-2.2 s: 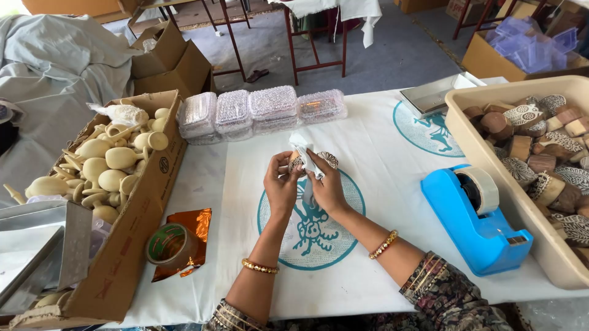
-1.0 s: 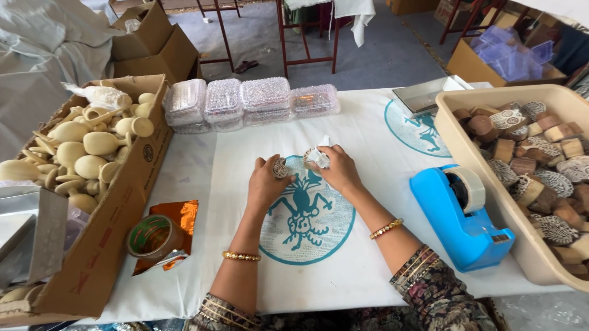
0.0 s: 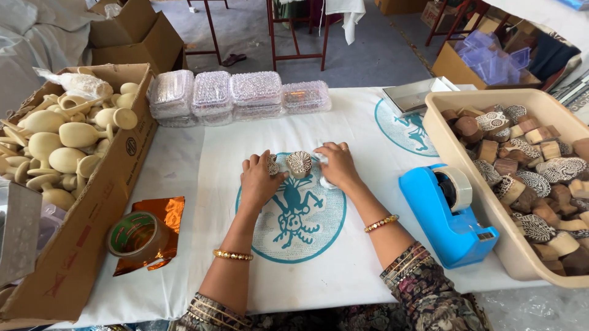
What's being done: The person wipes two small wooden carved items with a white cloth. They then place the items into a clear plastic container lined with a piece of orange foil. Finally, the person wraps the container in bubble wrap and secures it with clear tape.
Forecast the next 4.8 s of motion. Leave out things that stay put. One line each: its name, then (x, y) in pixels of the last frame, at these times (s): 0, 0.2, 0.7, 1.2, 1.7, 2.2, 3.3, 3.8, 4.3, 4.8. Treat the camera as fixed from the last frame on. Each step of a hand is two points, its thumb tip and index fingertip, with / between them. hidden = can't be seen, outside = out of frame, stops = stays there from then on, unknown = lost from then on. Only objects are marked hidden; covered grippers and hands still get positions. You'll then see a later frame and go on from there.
white wiping cloth: (324, 167) (320, 160) (299, 152) (304, 172) (304, 164) (325, 140) (310, 148) (338, 128) (298, 137) (298, 157)
round floral carved wooden block: (299, 164) (299, 164) (296, 163) (293, 162) (290, 153) (291, 160) (285, 160) (280, 156) (290, 149) (290, 150)
left hand: (287, 176)/(268, 151) (290, 175)/(273, 152) (290, 169)/(290, 143) (297, 168)/(294, 152) (284, 151)/(285, 142) (287, 152)/(284, 140) (284, 154)/(277, 145) (279, 150)/(273, 142) (296, 157)/(286, 135) (299, 164)/(285, 132)
right hand: (320, 166)/(316, 151) (317, 151)/(313, 138) (295, 160)/(290, 139) (304, 151)/(297, 139) (305, 155)/(298, 142) (326, 126)/(353, 93) (298, 155)/(310, 123) (333, 126)/(374, 98) (302, 147)/(292, 132) (303, 144)/(292, 133)

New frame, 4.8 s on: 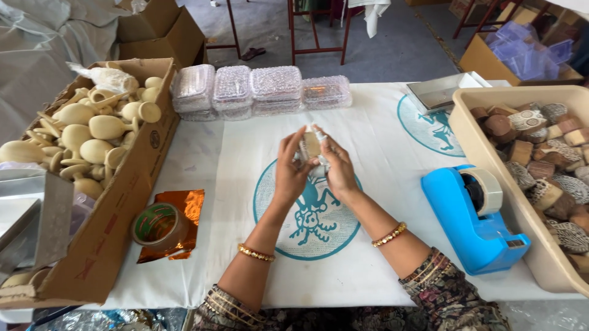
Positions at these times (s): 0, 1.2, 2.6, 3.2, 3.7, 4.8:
white wiping cloth: (319, 153) (329, 173) (317, 135) (325, 129) (326, 132) (327, 148)
left hand: (320, 159)/(307, 127) (305, 174)/(317, 136) (307, 152)/(311, 143) (320, 156)/(312, 147) (313, 162)/(319, 133) (314, 150)/(300, 135)
right hand: (325, 140)/(314, 128) (331, 140)/(315, 143) (312, 149)/(305, 142) (325, 142)/(316, 136) (331, 140)/(320, 130) (332, 139)/(322, 134)

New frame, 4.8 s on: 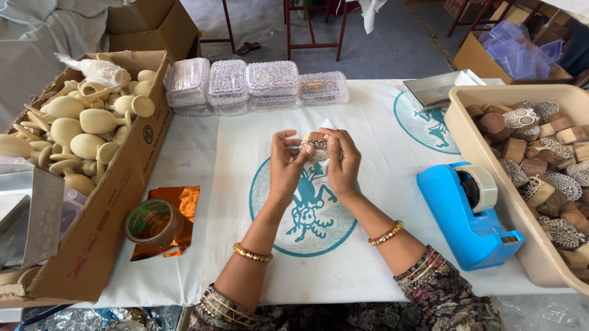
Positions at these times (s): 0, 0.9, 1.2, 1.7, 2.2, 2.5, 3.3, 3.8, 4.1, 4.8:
white wiping cloth: (325, 145) (328, 163) (323, 154) (336, 160) (326, 139) (363, 132) (370, 152) (354, 149) (325, 128) (313, 147)
paisley-shaped carved wooden block: (281, 158) (281, 158) (281, 158) (281, 158) hidden hidden (288, 158) (278, 149) (298, 150) (303, 151)
round floral carved wooden block: (315, 145) (317, 148) (301, 141) (323, 160) (286, 142) (298, 148) (320, 156) stops
left hand: (311, 147)/(296, 132) (332, 165)/(306, 124) (314, 154)/(293, 125) (328, 179)/(322, 134) (293, 142)/(281, 130) (294, 148)/(287, 137) (297, 164)/(284, 149) (289, 152)/(278, 138) (306, 153)/(298, 135) (309, 156)/(300, 137)
right hand: (330, 137)/(319, 131) (329, 132)/(308, 128) (328, 135)/(316, 128) (328, 129)/(312, 133) (323, 139)/(321, 134) (337, 157)/(346, 149) (322, 167)/(316, 135) (358, 158)/(345, 149) (324, 150)/(317, 134) (309, 153)/(308, 143)

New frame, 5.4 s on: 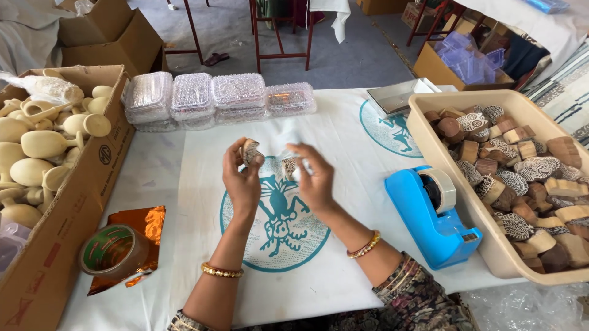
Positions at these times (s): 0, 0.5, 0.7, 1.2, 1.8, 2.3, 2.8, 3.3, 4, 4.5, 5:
white wiping cloth: (290, 143) (288, 139) (278, 153) (285, 157) (332, 121) (334, 130) (362, 114) (335, 137) (362, 136) (334, 137) (326, 145)
paisley-shaped carved wooden block: (250, 154) (277, 164) (259, 159) (275, 168) (265, 165) (270, 162) stops
left hand: (261, 155)/(246, 139) (284, 164)/(274, 151) (264, 157)/(251, 142) (280, 166)/(277, 158) (268, 159)/(255, 148) (277, 161)/(270, 152) (279, 165)/(259, 148) (271, 161)/(266, 148) stops
right hand: (296, 157)/(289, 146) (296, 156)/(292, 139) (284, 165)/(277, 153) (287, 161)/(279, 152) (323, 141)/(318, 124) (333, 136)/(350, 114) (342, 134)/(352, 113) (330, 135)/(345, 107) (349, 118)/(419, 94) (324, 123)/(371, 86) (316, 133)/(359, 96)

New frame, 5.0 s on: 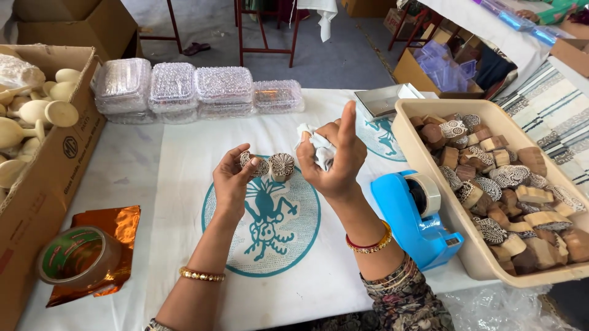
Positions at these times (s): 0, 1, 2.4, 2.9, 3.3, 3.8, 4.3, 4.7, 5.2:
white wiping cloth: (317, 147) (263, 148) (282, 142) (269, 151) (261, 151) (273, 159) (255, 161) (265, 153) (267, 147)
paisley-shaped carved wooden block: (254, 165) (260, 164) (272, 168) (259, 169) (258, 174) (265, 163) (235, 156) (251, 158) (266, 167)
left hand: (256, 159)/(250, 146) (270, 167)/(259, 143) (276, 168)/(268, 155) (264, 169)/(258, 159) (265, 173)/(247, 149) (271, 169)/(264, 151) (244, 160)/(230, 153) (259, 162)/(250, 143) (270, 173)/(256, 156)
right hand: (305, 134)/(352, 99) (269, 163)/(264, 141) (281, 160)/(271, 150) (267, 166)/(258, 154) (264, 175)/(252, 167) (271, 161)/(271, 136) (263, 171)/(257, 146) (262, 166)/(261, 143) (269, 163)/(263, 143)

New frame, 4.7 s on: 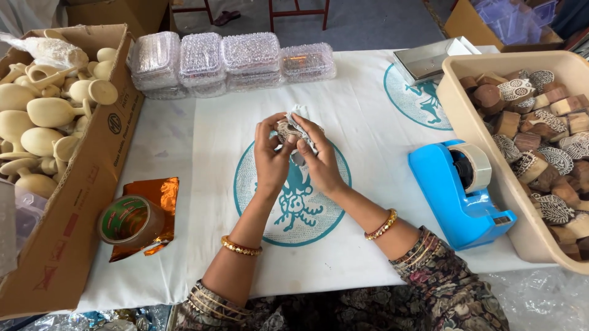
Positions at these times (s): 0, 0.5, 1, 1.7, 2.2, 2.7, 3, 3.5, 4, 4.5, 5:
white wiping cloth: (301, 126) (303, 120) (297, 126) (304, 123) (297, 121) (337, 107) (359, 116) (356, 130) stops
paisley-shaped carved wooden block: (286, 131) (301, 140) (286, 137) (291, 139) (289, 143) (267, 131) (281, 147) (284, 141) stops
left hand: (295, 136)/(285, 116) (306, 147)/(291, 129) (295, 144)/(284, 126) (299, 146)/(287, 126) (293, 142)/(294, 134) (264, 123)/(262, 123) (281, 140)/(271, 140) (289, 156)/(277, 130) (279, 154)/(266, 132) (295, 155)/(285, 127) (294, 161)/(283, 125)
right hand: (299, 140)/(296, 115) (306, 136)/(299, 116) (294, 145)/(294, 114) (301, 138)/(297, 113) (293, 147)/(292, 118) (343, 116)/(341, 90) (336, 140)/(338, 121) (302, 157)/(301, 122) (298, 162)/(296, 121) (300, 156)/(301, 120) (300, 155)/(302, 115)

